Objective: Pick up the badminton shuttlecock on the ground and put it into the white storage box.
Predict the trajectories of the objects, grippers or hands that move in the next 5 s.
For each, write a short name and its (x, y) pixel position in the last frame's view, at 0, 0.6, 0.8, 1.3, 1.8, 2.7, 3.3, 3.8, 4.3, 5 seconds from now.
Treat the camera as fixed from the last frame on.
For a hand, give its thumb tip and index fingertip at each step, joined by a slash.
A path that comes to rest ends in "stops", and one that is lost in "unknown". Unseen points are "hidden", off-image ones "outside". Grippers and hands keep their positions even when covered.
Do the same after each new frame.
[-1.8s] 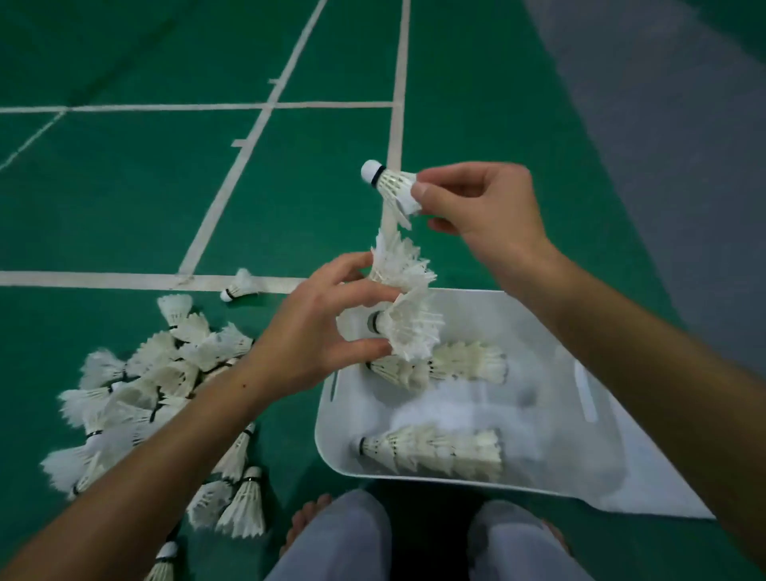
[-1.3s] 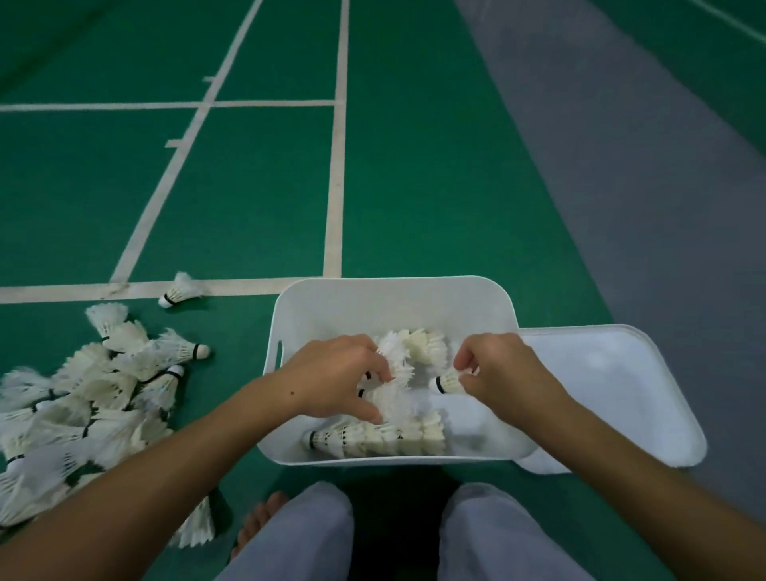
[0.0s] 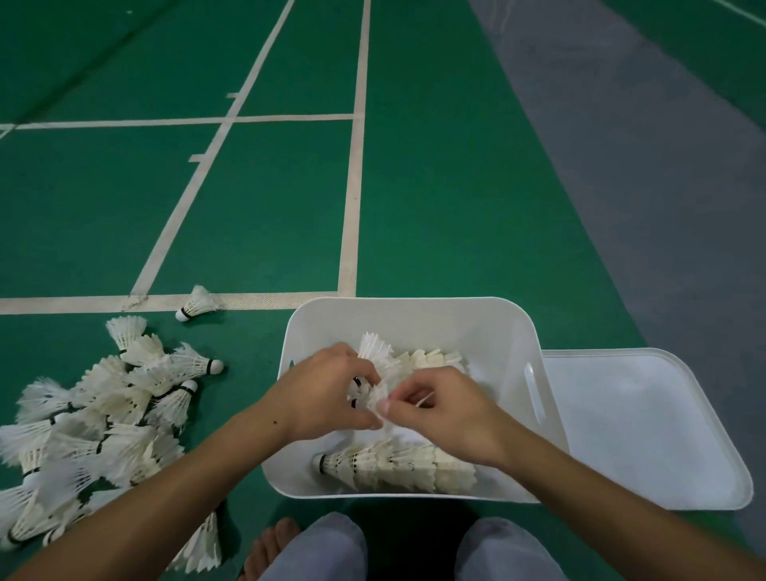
white feather shuttlecock: (378, 401) (366, 416) (355, 422) (341, 429) (343, 421) stops
white feather shuttlecock: (373, 356) (365, 334) (361, 334) (368, 356) (375, 369) (373, 416) stops
white feather shuttlecock: (197, 303) (197, 303) (197, 303) (197, 303) (197, 303) (197, 303) (197, 303) (197, 303) (191, 301) (227, 248)
white feather shuttlecock: (195, 363) (195, 363) (195, 363) (195, 363) (195, 363) (195, 363) (195, 363) (195, 363) (197, 359) (220, 285)
left hand: (388, 423)/(382, 381) (344, 357)/(351, 344) (348, 355)/(344, 326) (342, 364)/(357, 340) (357, 383)/(365, 355) (347, 419)/(352, 405) (351, 356)/(353, 351) (172, 367)/(165, 360) (196, 364)/(184, 343) (209, 305)/(199, 274)
right hand: (382, 404)/(391, 412) (383, 417)/(386, 423) (365, 421)/(372, 429) (355, 426)/(363, 422) (401, 393)/(408, 362) (389, 428)/(391, 432) (374, 381)/(374, 385) (219, 320)/(225, 322) (204, 313)/(195, 306) (238, 246)/(236, 239)

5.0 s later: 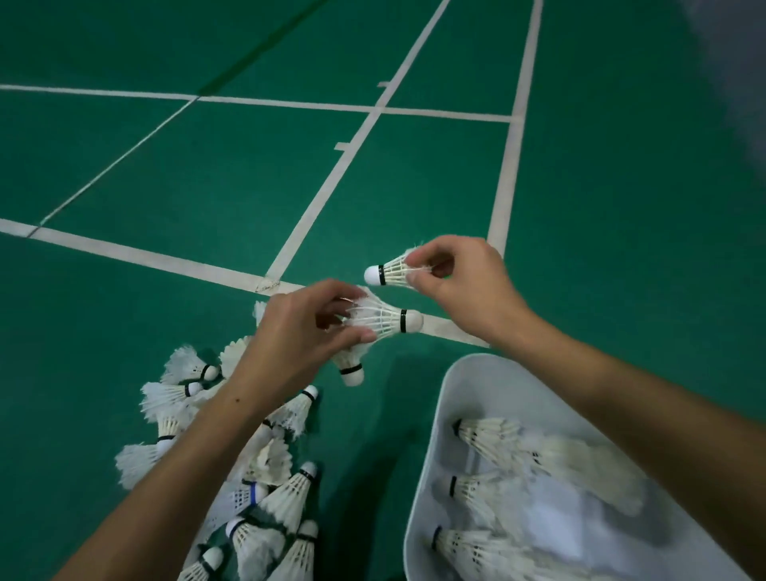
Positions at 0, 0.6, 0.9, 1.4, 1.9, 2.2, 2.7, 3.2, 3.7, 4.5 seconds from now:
white feather shuttlecock: (395, 271) (643, 543) (559, 532) (535, 530) hidden hidden hidden hidden hidden hidden
white feather shuttlecock: (385, 317) (549, 506) (517, 481) (550, 493) (570, 518) (601, 526) (524, 517) (552, 522) hidden hidden
white feather shuttlecock: (348, 359) hidden hidden hidden (492, 515) (538, 515) (548, 484) (573, 488) (594, 565) (568, 535)
left hand: (371, 339)/(364, 299) (541, 510)/(557, 461) (508, 474)/(519, 434) (542, 493)/(553, 441) (549, 488)/(569, 445) (513, 504)/(551, 486) (545, 504)/(558, 469) (558, 510)/(592, 468) (585, 525)/(611, 524) (495, 511)/(492, 473)
right hand: (410, 273)/(408, 264) (663, 543)/(657, 536) (565, 523)/(552, 519) (566, 509)/(558, 496) (586, 528)/(590, 516) (609, 531)/(619, 542) (557, 538)/(572, 550) (585, 523)/(593, 538) (597, 529)/(597, 520) (587, 539)/(580, 534)

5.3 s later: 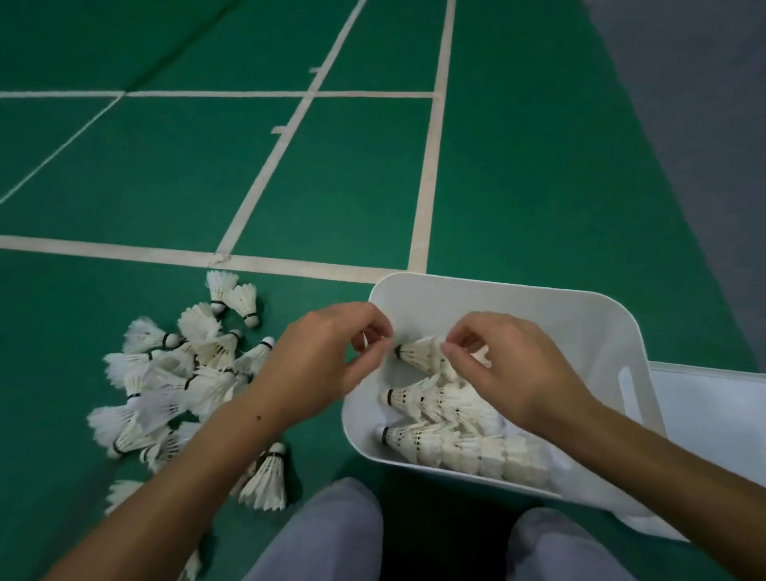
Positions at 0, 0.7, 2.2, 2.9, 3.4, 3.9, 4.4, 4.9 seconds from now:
white feather shuttlecock: (255, 357) (255, 357) (275, 291) (540, 394) (490, 402) (500, 405) hidden hidden
white feather shuttlecock: hidden hidden (230, 291) (448, 366) (463, 364) (465, 370) (512, 369) (526, 404)
white feather shuttlecock: hidden hidden (200, 306) (417, 364) (436, 362) (454, 360) (472, 357) (467, 365)
left hand: (386, 345)/(386, 340) (245, 437)/(231, 395) (222, 296)/(216, 300) (443, 363)/(430, 355) (456, 365)/(446, 364) (459, 371)/(448, 369) (479, 364)/(481, 334) (459, 379)/(475, 366)
right hand: (444, 344)/(449, 350) (284, 360)/(286, 364) (266, 303)/(271, 302) (536, 369)/(552, 350) (518, 401)/(511, 403) (529, 401)/(514, 377) (519, 372)/(521, 375) (545, 406)/(554, 403)

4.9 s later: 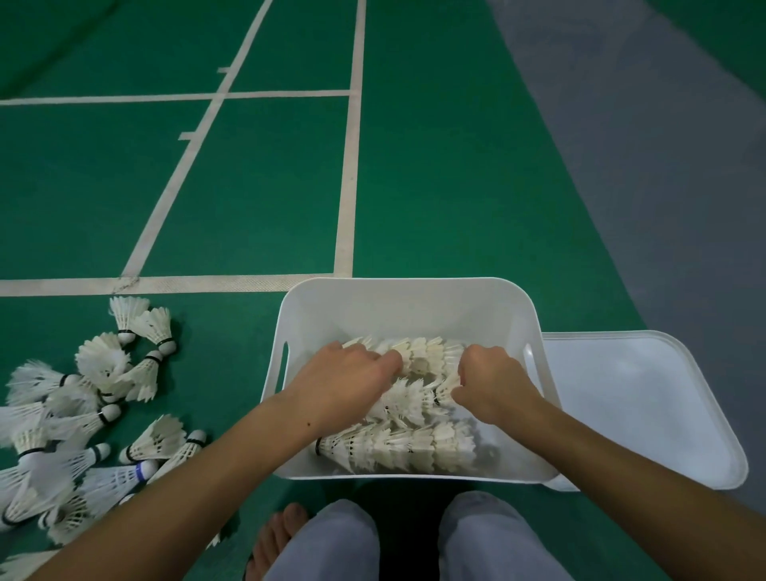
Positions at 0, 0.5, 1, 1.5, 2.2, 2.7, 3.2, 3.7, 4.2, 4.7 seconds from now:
white feather shuttlecock: (384, 363) (382, 370) (415, 375) (470, 376) (472, 389) (460, 399) (456, 396) hidden hidden hidden
white feather shuttlecock: (182, 455) (182, 455) (182, 455) (182, 455) (182, 455) (182, 455) (182, 455) (182, 455) (182, 455) (154, 468)
white feather shuttlecock: (126, 511) (126, 511) (126, 511) (126, 511) (126, 511) (126, 511) (126, 511) (126, 511) (126, 511) (128, 493)
left hand: (381, 376)/(397, 362) (391, 375)/(398, 338) (405, 382)/(421, 359) (448, 398)/(452, 363) (436, 396)/(434, 367) (434, 397)/(435, 369) (433, 384)/(434, 357) (303, 347)/(296, 354) (138, 489)/(130, 476) (165, 506)/(135, 443)
right hand: (466, 389)/(471, 386) (457, 406)/(460, 399) (411, 388)/(410, 367) (489, 360)/(502, 375) (494, 375)/(510, 383) (464, 394)/(467, 406) (464, 392)/(467, 397) (352, 341)/(351, 345) (181, 393)/(188, 391) (168, 454)/(133, 468)

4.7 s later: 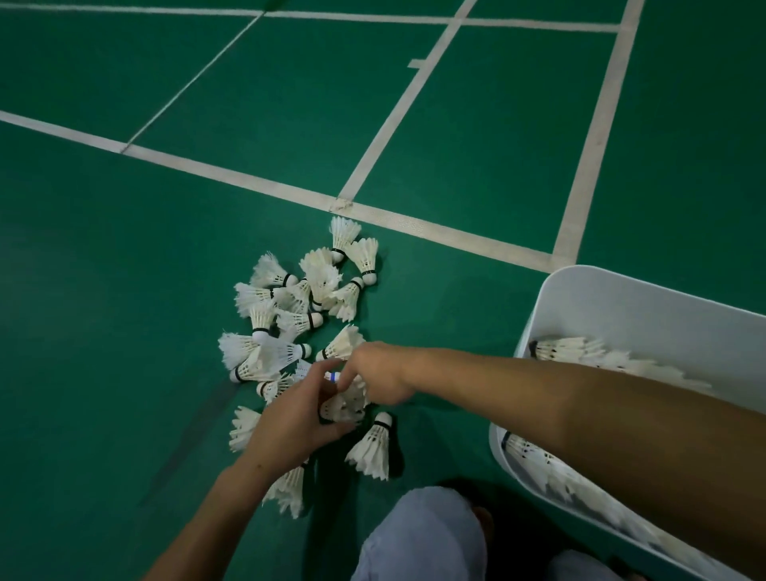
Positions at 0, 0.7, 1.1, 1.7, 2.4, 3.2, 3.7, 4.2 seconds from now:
white feather shuttlecock: (352, 389) (385, 328) (474, 286) (599, 450) (546, 423) (561, 433) (561, 433) hidden
white feather shuttlecock: (342, 344) (342, 333) (392, 286) (566, 264) (606, 277) (646, 354) (578, 423) (571, 427)
white feather shuttlecock: (339, 407) (342, 363) (397, 342) (574, 352) (607, 354) (614, 392) (626, 354) (627, 369)
left hand: (357, 429)/(344, 361) (362, 358)/(345, 327) (419, 338)/(392, 307) (599, 358)/(559, 300) (625, 384)/(603, 311) (620, 430)/(647, 339) (642, 396)/(632, 317) (631, 400)/(631, 335)
right hand: (371, 385)/(337, 382) (408, 330)/(404, 323) (483, 301)/(498, 301) (601, 440)/(617, 458) (541, 403)/(551, 419) (657, 380)/(659, 375) (591, 444)/(597, 448) (589, 444)/(593, 446)

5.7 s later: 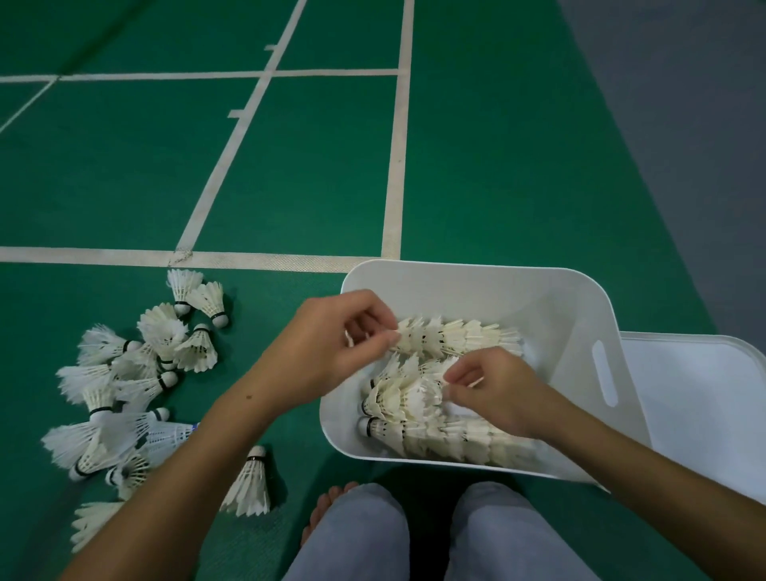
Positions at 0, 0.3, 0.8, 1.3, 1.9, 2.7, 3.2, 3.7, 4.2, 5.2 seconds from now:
white feather shuttlecock: (248, 484) (248, 484) (248, 484) (241, 494) (187, 384) (466, 299) (446, 397) (430, 393) hidden hidden
white feather shuttlecock: hidden hidden (131, 537) (148, 522) (113, 432) (404, 278) (416, 312) (418, 344) (437, 360) (454, 388)
white feather shuttlecock: (158, 568) (158, 568) (158, 568) (165, 542) (131, 455) (395, 304) (402, 338) (387, 358) (408, 357) (423, 342)
left hand: (395, 339)/(392, 331) (259, 381)/(257, 375) (163, 556)/(118, 530) (192, 538)/(151, 501) (168, 447)/(120, 404) (421, 311)/(412, 261) (429, 346)/(425, 297) (415, 380)/(411, 296) (423, 377)/(449, 306) (420, 356)/(448, 328)
right hand: (442, 389)/(446, 384) (342, 344)/(337, 338) (187, 486)/(171, 483) (238, 512)/(234, 480) (210, 373)/(211, 360) (485, 308)/(488, 319) (454, 397)/(475, 414) (438, 401)/(457, 403) (442, 361)/(439, 322) (453, 397)/(457, 393)

